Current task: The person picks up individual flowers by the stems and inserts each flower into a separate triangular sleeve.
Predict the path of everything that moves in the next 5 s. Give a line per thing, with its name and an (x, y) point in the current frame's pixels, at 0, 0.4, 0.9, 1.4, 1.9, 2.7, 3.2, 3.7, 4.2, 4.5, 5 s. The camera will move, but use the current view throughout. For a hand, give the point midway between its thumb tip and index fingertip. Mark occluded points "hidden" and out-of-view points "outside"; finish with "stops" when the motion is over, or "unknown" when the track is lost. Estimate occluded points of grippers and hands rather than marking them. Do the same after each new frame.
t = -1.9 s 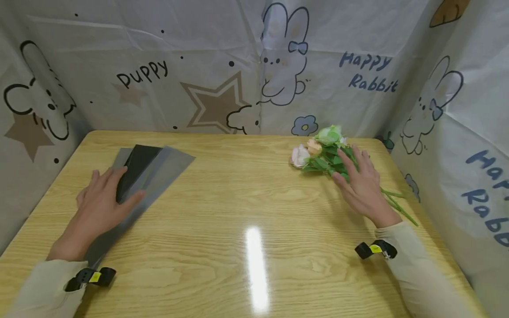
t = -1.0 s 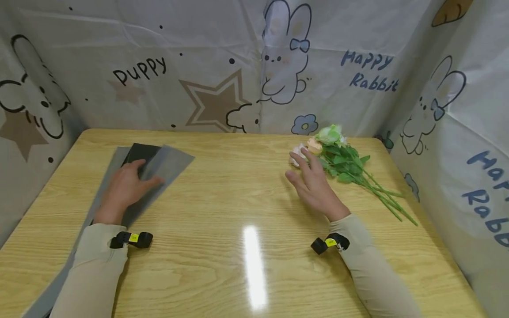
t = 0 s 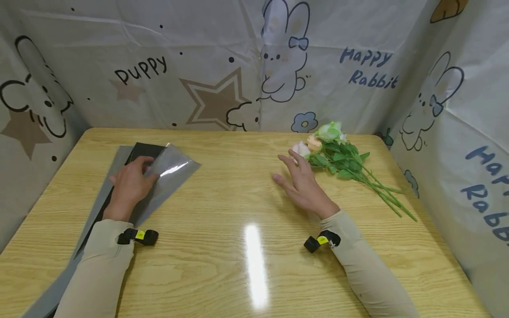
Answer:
translucent gray triangular sleeve: (141, 203) (149, 206) (166, 208) (187, 219) (193, 225) (197, 227) (199, 228) (202, 230) (202, 232) (201, 232) (203, 228)
left hand: (155, 165) (165, 164) (186, 165) (213, 178) (219, 182) (241, 169) (245, 173) (251, 172) (251, 182) (249, 184) (251, 190)
right hand: (270, 165) (268, 168) (259, 176) (256, 181) (255, 188) stops

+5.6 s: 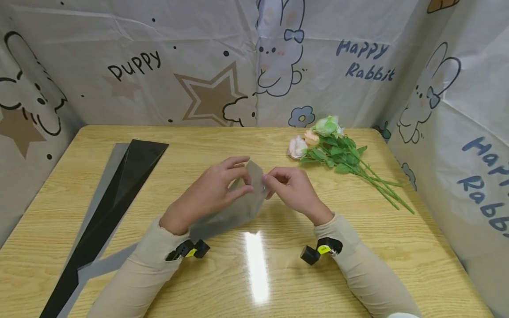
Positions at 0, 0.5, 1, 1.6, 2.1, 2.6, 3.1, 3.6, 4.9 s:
translucent gray triangular sleeve: (203, 223) (204, 221) (203, 216) (205, 192) (202, 202) (204, 200) (202, 203) (200, 203) (205, 205)
left hand: (245, 188) (245, 194) (249, 189) (251, 169) (250, 173) (255, 178) stops
right hand: (257, 180) (258, 180) (260, 178) (263, 174) (265, 172) (263, 175) (266, 176) (269, 173) (272, 167)

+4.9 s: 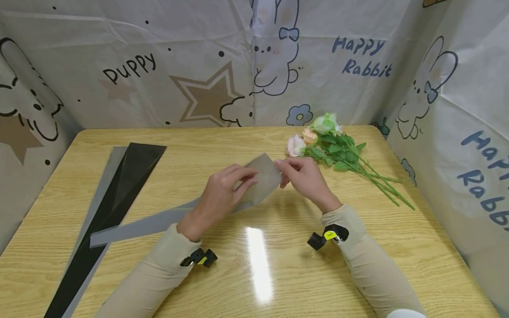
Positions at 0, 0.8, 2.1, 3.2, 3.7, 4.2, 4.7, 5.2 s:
light green rose with stem: (336, 136) (336, 136) (336, 136) (330, 136) (331, 129) (328, 116) (329, 96) (350, 84)
right hand: (269, 167) (304, 147) (335, 135) (321, 139) (324, 130) (324, 118) (328, 98) (346, 90)

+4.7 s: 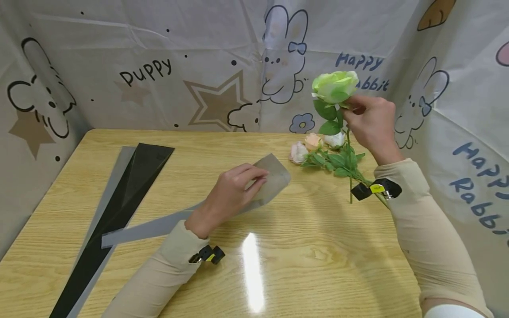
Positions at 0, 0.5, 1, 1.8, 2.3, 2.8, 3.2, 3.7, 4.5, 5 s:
translucent gray triangular sleeve: (210, 207) (209, 207) (210, 206) (208, 206) (209, 207) (212, 208) (213, 208) (216, 206) (219, 204) (221, 201)
light green rose with stem: (338, 104) (359, 95) (380, 110) (430, 120) (418, 122) (407, 124) (397, 125) (395, 125) (371, 127) (348, 131)
right hand: (334, 107) (351, 100) (367, 114) (410, 112) unknown

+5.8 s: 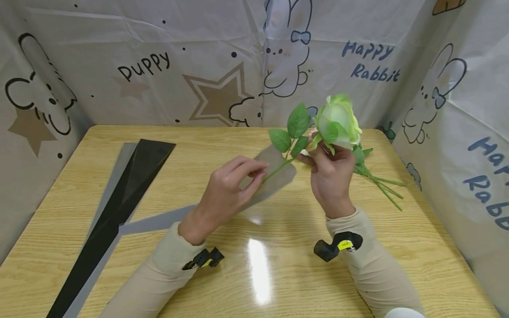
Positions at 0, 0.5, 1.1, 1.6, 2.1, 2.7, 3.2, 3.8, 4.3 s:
translucent gray triangular sleeve: (220, 200) (217, 200) (217, 195) (219, 191) (221, 191) (226, 179) (227, 180) (224, 182) (224, 188)
light green rose with stem: (313, 141) (306, 144) (299, 148) (298, 155) (296, 160) (303, 160) (306, 157) (305, 162) (301, 169)
left hand: (260, 171) (258, 169) (259, 170) (261, 172) (264, 173) (261, 171) (260, 170) (263, 173) (269, 179)
right hand: (305, 137) (299, 141) (293, 145) (292, 155) (288, 161) (292, 157) (294, 155) (292, 160) (290, 164)

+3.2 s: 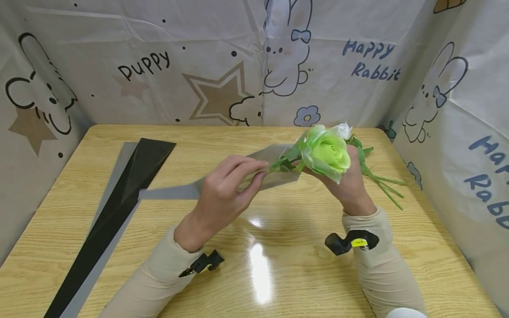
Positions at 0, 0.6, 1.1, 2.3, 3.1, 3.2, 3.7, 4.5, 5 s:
translucent gray triangular sleeve: (227, 179) (224, 181) (224, 187) (218, 190) (218, 190) (218, 190) (222, 190) (221, 194) (217, 202)
light green rose with stem: (306, 156) (305, 161) (301, 168) (295, 154) (293, 153) (293, 154) (293, 162) (284, 166) (279, 168)
left hand: (260, 170) (263, 172) (269, 178) (247, 159) (247, 158) (250, 160) (261, 169) stops
right hand: (294, 155) (293, 160) (290, 163) (323, 140) (334, 143) (334, 144) (322, 150) (310, 153) (300, 154)

